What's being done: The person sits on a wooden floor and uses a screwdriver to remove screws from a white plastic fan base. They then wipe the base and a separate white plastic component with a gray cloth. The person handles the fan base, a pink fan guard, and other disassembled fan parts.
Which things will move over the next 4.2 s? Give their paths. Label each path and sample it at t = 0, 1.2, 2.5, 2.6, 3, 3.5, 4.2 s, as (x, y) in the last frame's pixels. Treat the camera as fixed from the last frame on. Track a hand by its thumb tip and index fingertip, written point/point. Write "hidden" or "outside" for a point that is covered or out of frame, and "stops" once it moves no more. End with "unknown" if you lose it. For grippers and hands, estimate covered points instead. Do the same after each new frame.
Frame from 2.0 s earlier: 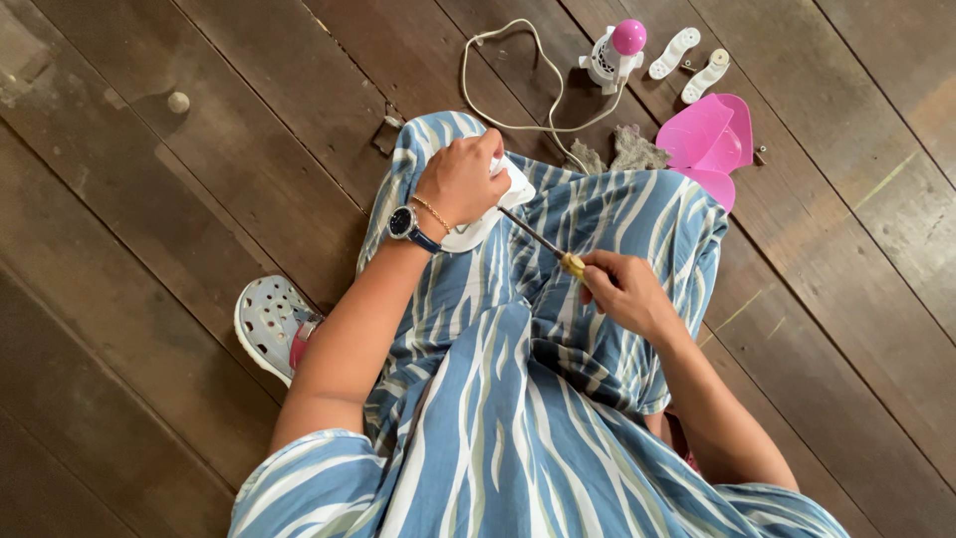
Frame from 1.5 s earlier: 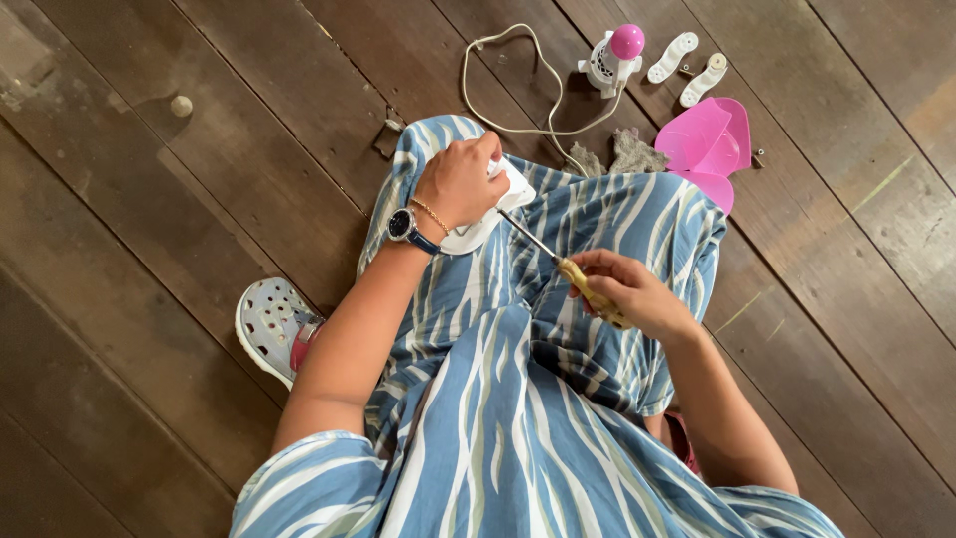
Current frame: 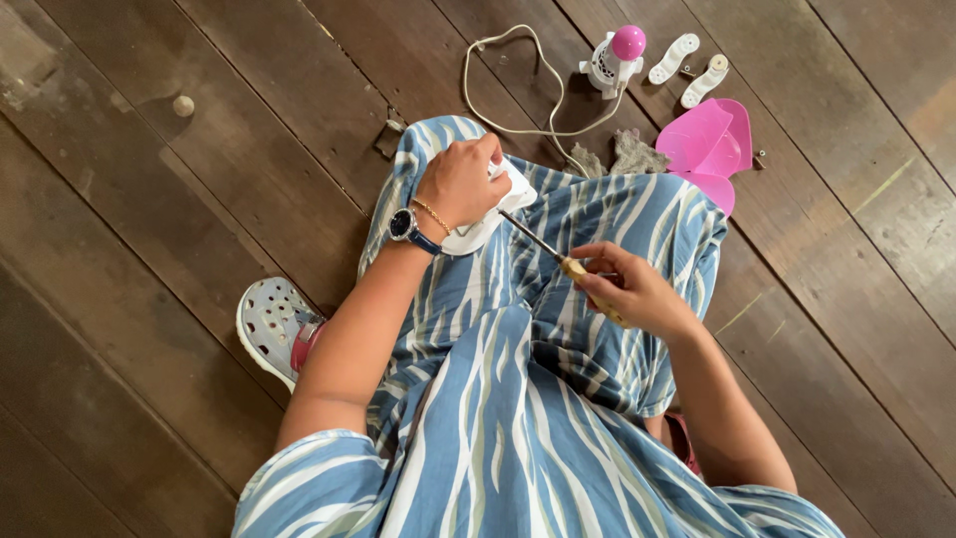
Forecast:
yellow-handled screwdriver: (568, 266) (566, 256) (560, 257) (552, 254) (561, 267) (546, 250) (557, 261)

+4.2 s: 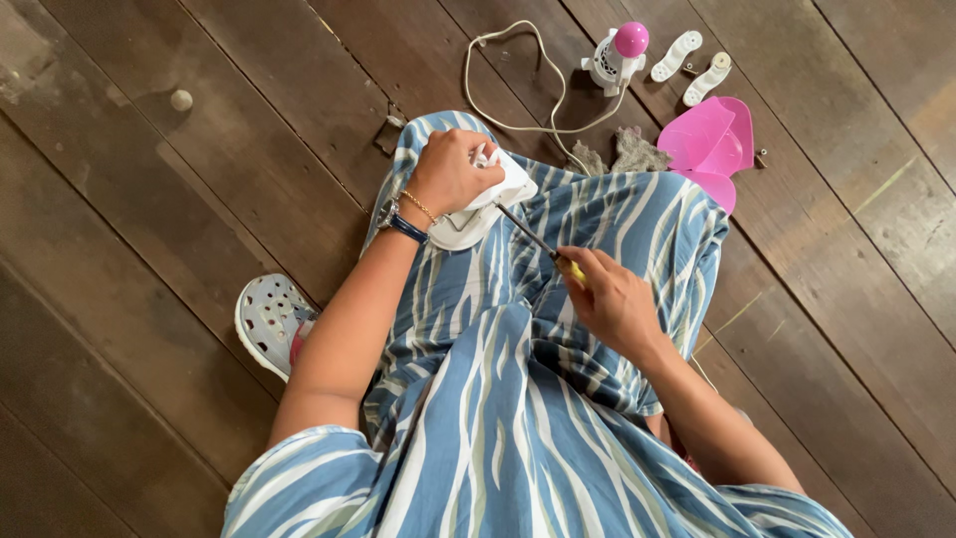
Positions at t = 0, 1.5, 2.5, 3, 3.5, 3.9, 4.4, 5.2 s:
right hand: (568, 277)/(565, 249) (578, 268)/(579, 280) (568, 275)/(572, 249) (576, 276)/(589, 261) (571, 279)/(565, 261) (583, 273)/(570, 276) (570, 285)/(579, 270) (571, 273)/(566, 271)

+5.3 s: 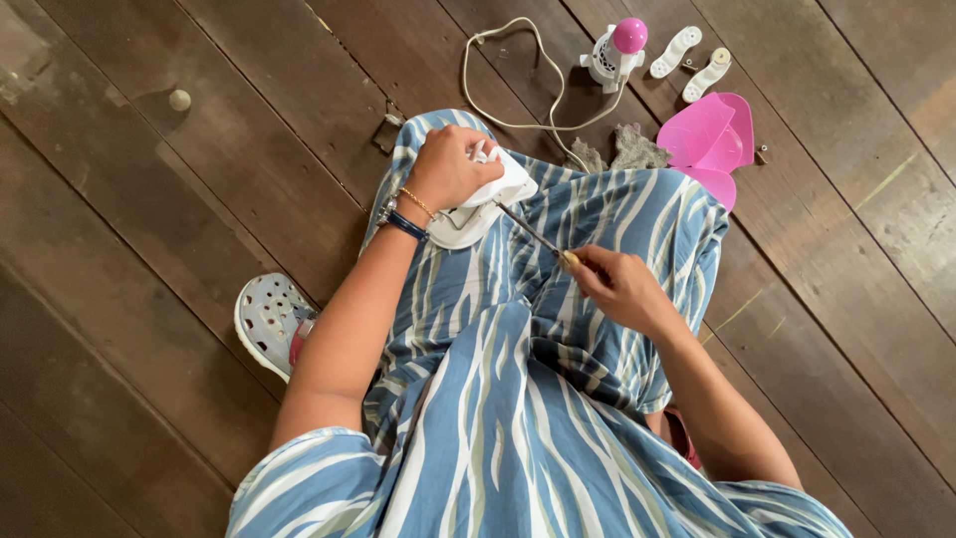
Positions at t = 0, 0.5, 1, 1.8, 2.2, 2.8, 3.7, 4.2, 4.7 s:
yellow-handled screwdriver: (563, 256) (567, 250) (572, 247) (651, 223) (643, 226) (605, 245) (563, 246) (567, 247) (569, 254)
white plastic clip fan base: (482, 196) (481, 195) (477, 191) (533, 178) (535, 183) (510, 174) (483, 187) stops
left hand: (501, 163)/(488, 154) (500, 163)/(487, 155) (500, 148)/(463, 140) (561, 122)/(532, 167) (566, 133)/(542, 165) (536, 140)/(537, 138) (507, 155)/(461, 136) (504, 163)/(461, 137) (508, 168)/(461, 133)
right hand: (571, 267)/(568, 264) (568, 266)/(577, 245) (584, 268)/(578, 237) (670, 247)/(656, 220) (658, 246)/(664, 234) (623, 278)/(604, 252) (574, 261)/(581, 234) (570, 264)/(579, 238) (576, 256)/(560, 246)

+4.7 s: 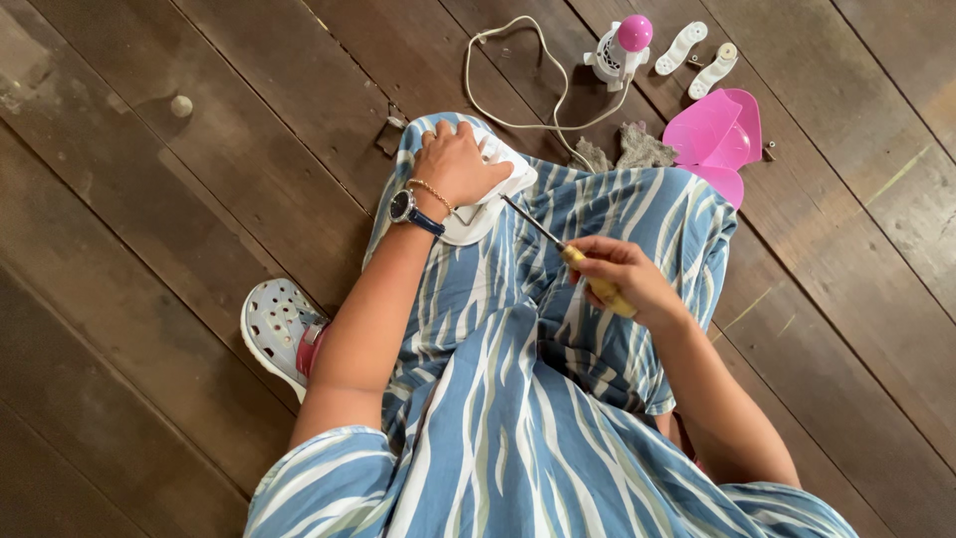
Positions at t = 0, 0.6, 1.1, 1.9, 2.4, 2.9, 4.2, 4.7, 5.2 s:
yellow-handled screwdriver: (571, 256) (568, 255) (573, 253) (570, 255) (570, 252) (568, 254) (577, 240) (576, 240) (572, 187)
left hand: (508, 169)/(461, 134) (508, 168)/(464, 137) (509, 168)/(465, 138) (509, 169)/(463, 137) (509, 169)/(463, 138) (509, 165)/(487, 121) (509, 177)/(525, 166) (520, 174)/(519, 165) (526, 187)/(529, 170)
right hand: (578, 258)/(562, 248) (569, 273)/(582, 253) (601, 256)/(562, 246) (576, 273)/(590, 265) (577, 265)/(587, 257) (571, 269)/(590, 253) (576, 259)/(579, 238) (575, 255)/(577, 238) (544, 190)/(538, 191)

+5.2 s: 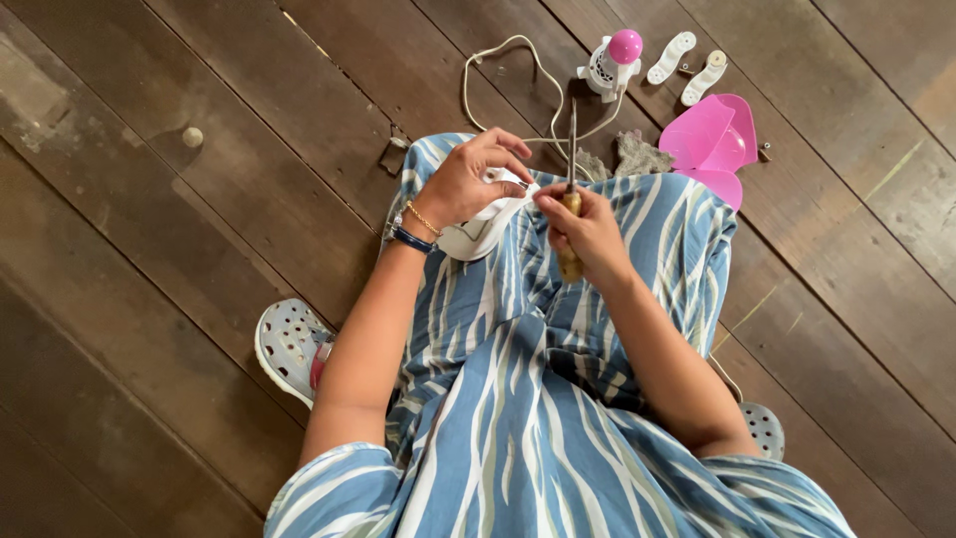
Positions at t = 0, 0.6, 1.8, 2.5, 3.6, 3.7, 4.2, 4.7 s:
yellow-handled screwdriver: (571, 194) (564, 181) (695, 186) (735, 150) (725, 49) (726, 49) (762, 46) (729, 110)
white plastic clip fan base: (485, 214) (485, 212) (535, 234) (565, 182) (665, 97) (665, 94) (665, 96) (656, 126)
left hand: (525, 197)/(527, 180) (525, 195)/(528, 175) (555, 213)/(552, 193) (584, 180)/(601, 132) (658, 77)/(663, 60) (658, 76)/(664, 57) (654, 74)/(662, 51) (643, 110)/(653, 63)
right hand: (543, 198)/(537, 199) (538, 183)/(536, 190) (665, 183)/(664, 191) (708, 148)/(706, 156) (705, 59)/(712, 59) (705, 60)/(710, 61) (732, 51)/(730, 53) (689, 122)/(695, 125)

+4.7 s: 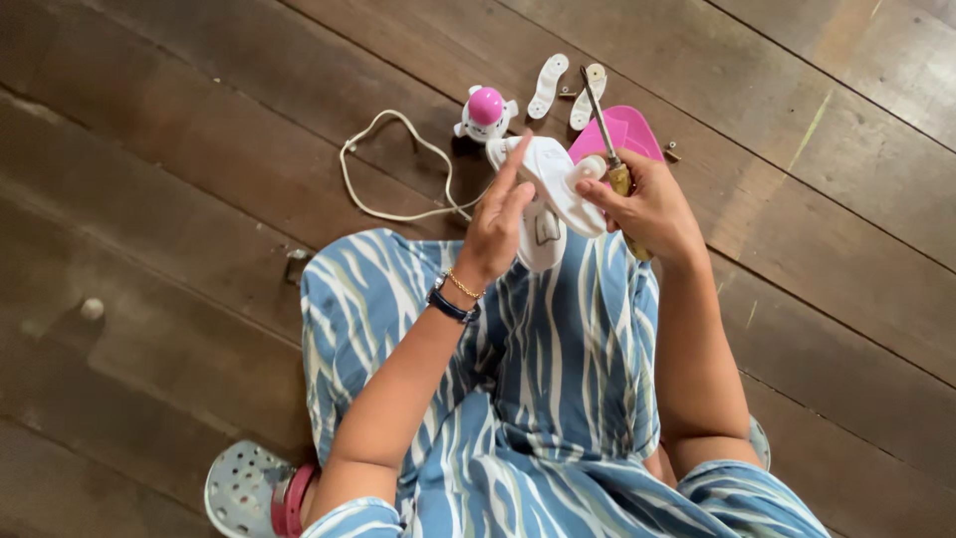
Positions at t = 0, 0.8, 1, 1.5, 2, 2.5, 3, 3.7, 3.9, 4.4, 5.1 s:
yellow-handled screwdriver: (614, 161) (540, 188) (564, 157) (506, 271) (495, 276) (519, 288) (489, 319) (491, 317) (488, 319) (500, 317) (504, 316)
white plastic clip fan base: (545, 194) (522, 254) (482, 240) (417, 260) (437, 256) (425, 257) (414, 251) (417, 252) (418, 252) (423, 253) (424, 256)
left hand: (526, 186)/(524, 131) (499, 229)/(505, 219) (460, 233)/(457, 217) (389, 245)/(379, 243) (446, 250)/(430, 223) (425, 243)/(402, 237) (407, 237)/(388, 233) (414, 238)/(391, 231) (416, 237)/(392, 230) (421, 239)/(395, 229) (425, 243)/(396, 237)
right hand: (577, 184)/(586, 181) (536, 226)/(532, 214) (558, 181)/(540, 162) (519, 281)/(490, 248) (503, 283)/(476, 256) (532, 295)/(508, 268) (495, 327)/(473, 302) (498, 329)/(479, 299) (494, 336)/(475, 296) (511, 316)/(484, 297) (501, 328)/(486, 299)

